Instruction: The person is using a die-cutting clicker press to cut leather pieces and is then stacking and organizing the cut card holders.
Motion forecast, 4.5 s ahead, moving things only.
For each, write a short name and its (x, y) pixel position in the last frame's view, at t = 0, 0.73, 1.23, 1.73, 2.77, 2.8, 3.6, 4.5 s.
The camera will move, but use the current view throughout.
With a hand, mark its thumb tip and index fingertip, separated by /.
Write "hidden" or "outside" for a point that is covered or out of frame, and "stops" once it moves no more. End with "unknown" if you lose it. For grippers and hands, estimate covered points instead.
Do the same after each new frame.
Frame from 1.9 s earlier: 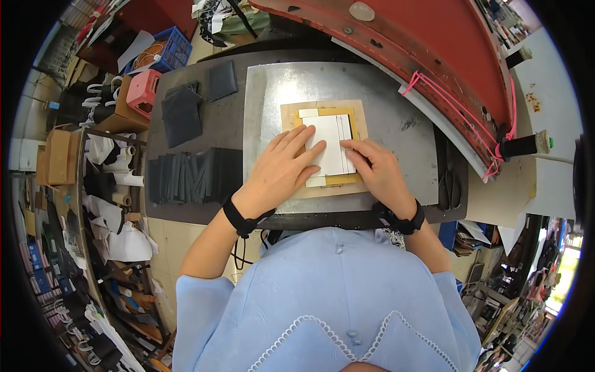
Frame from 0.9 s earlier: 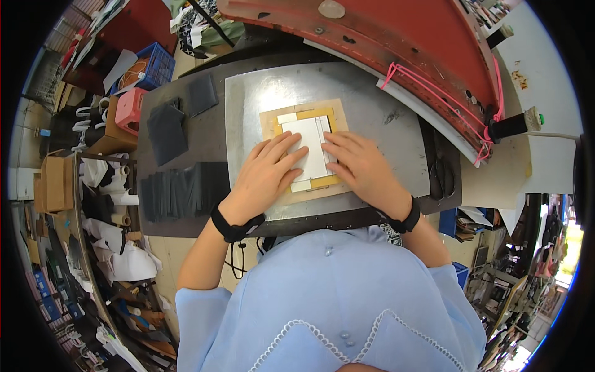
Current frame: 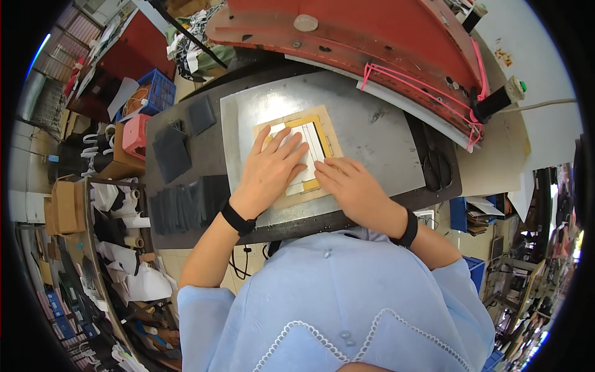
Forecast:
red press swing arm: (377, 37) (381, 33) (371, 58) (335, 97) (314, 106) (314, 107) (373, 65) (372, 30)
black card holder with white backing: (299, 154) (299, 157) (299, 157) (299, 157) (299, 157) (299, 157) (299, 157) (315, 156)
left hand: (301, 166)/(306, 145) (280, 183)/(284, 165) (372, 250)/(386, 212) (286, 327)/(302, 216) (170, 295)/(232, 230) (165, 299)/(231, 229) (357, 228)/(364, 198) (302, 160)/(291, 162)
right hand: (333, 190)/(321, 170) (490, 86)/(498, 82) (450, 185)/(486, 149) (525, 121)/(518, 92) (522, 146)/(486, 104) (525, 146)/(487, 100) (524, 182)/(473, 138) (364, 155)/(359, 132)

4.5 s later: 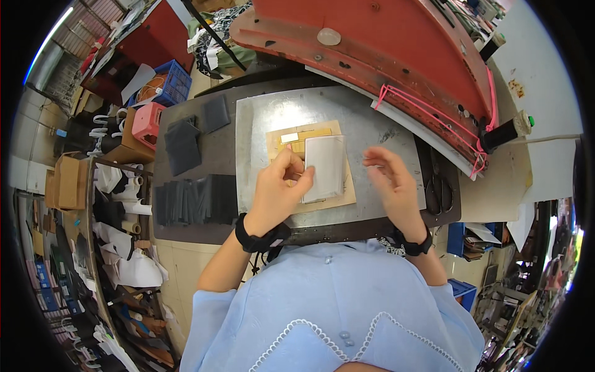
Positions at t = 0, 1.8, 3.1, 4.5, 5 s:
black card holder with white backing: (324, 168) (264, 161) (235, 204) (230, 198) (221, 197)
left hand: (311, 171)/(299, 172) (240, 165)/(245, 150) (213, 221)/(222, 222) (218, 208)/(211, 202) (212, 202)/(198, 196)
right hand: (370, 173)/(368, 150) (423, 230)/(422, 214) (318, 206)/(311, 191) (322, 199)/(318, 188) (326, 196)/(321, 189)

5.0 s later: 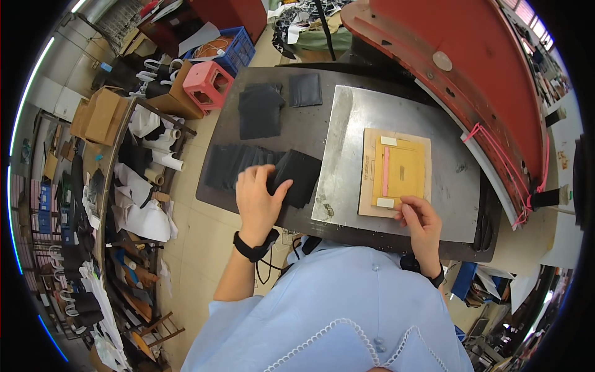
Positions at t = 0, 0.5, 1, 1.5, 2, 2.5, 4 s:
black card holder with white backing: (259, 118) (265, 118) (367, 194) (407, 178) (401, 174) stops
left hand: (284, 180)/(271, 170) (259, 131)/(256, 103) (336, 193)/(352, 185) (370, 194)/(382, 185) (383, 192)/(388, 171) (377, 191)/(384, 169) (386, 190)/(397, 170)
right hand: (406, 208)/(401, 199) (410, 213)/(407, 204) (405, 209)/(390, 209) (422, 182)/(417, 173) (414, 177)/(417, 159) (414, 181)/(416, 167) (408, 194)/(411, 177)

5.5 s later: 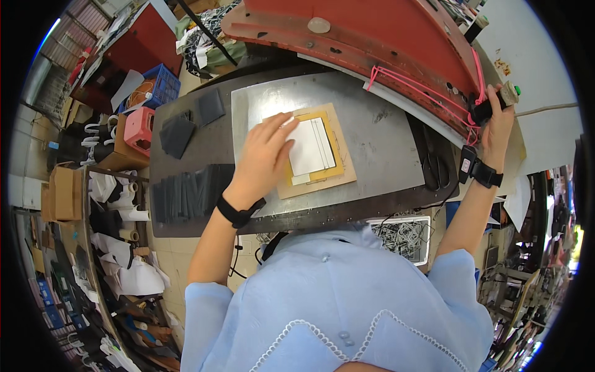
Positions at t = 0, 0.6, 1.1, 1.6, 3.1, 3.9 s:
red press swing arm: (386, 42) (380, 63) (340, 93) (314, 101) (383, 57) (378, 35)
black card holder with white backing: (310, 146) (299, 154) hidden hidden (308, 147) (308, 145)
left hand: (290, 141)/(297, 123) (360, 233)/(376, 208) (318, 288)/(330, 191) (176, 238)/(223, 213) (296, 162)/(289, 153) (292, 146)/(285, 142)
right hand: (491, 87)/(497, 82) (462, 160)/(486, 132) (517, 114)/(508, 92) (506, 135)/(484, 129) (518, 138)/(493, 109) (327, 185)/(324, 157)

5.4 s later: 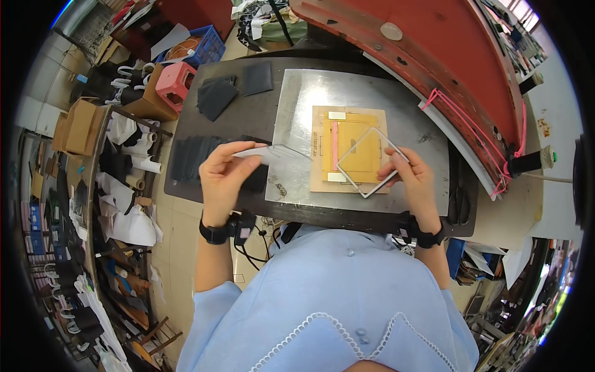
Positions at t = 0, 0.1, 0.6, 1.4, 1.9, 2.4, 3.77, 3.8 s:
black card holder with white backing: (265, 153) (254, 148) (252, 164) stops
black card holder with white backing: (217, 100) (217, 100) (217, 100) (219, 97) (282, 128) (353, 159) (351, 147) (351, 147)
thin rectangular trim scrap: (372, 162) (382, 163) (446, 235) hidden hidden hidden hidden hidden
left hand: (255, 162)/(252, 147) (240, 166)/(242, 164) (215, 163)/(226, 162) (222, 114)/(207, 93) (267, 140)/(268, 130) (314, 164)/(327, 154) (330, 160)/(336, 136) (329, 160)/(336, 137)
right hand: (397, 155)/(385, 151) (405, 159)/(395, 153) (466, 235)/(462, 230) (449, 201)/(449, 186) (389, 195)/(378, 190) (370, 164)/(364, 166) (368, 155)/(369, 144) (368, 155)/(369, 144)

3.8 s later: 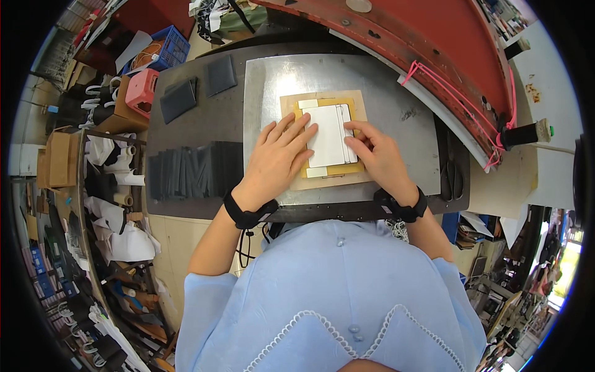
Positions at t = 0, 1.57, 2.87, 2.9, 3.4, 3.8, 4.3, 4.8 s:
red press swing arm: (432, 42) (432, 42) (427, 35) (424, 32) (407, 59) (383, 93) (364, 110) (363, 112)
left hand: (307, 152)/(311, 126) (322, 156)/(331, 133) (308, 201)/(316, 192) (314, 210)/(322, 202) (384, 257)/(413, 224) (368, 306)/(375, 237) (185, 273)/(256, 238) (177, 286)/(265, 229)
right hand: (349, 141)/(348, 128) (349, 161)/(345, 144) (519, 115)/(526, 113) (519, 116)/(526, 114) (498, 210)/(511, 183) (552, 154)/(541, 120) (537, 177)/(519, 164) (539, 185)/(514, 144)

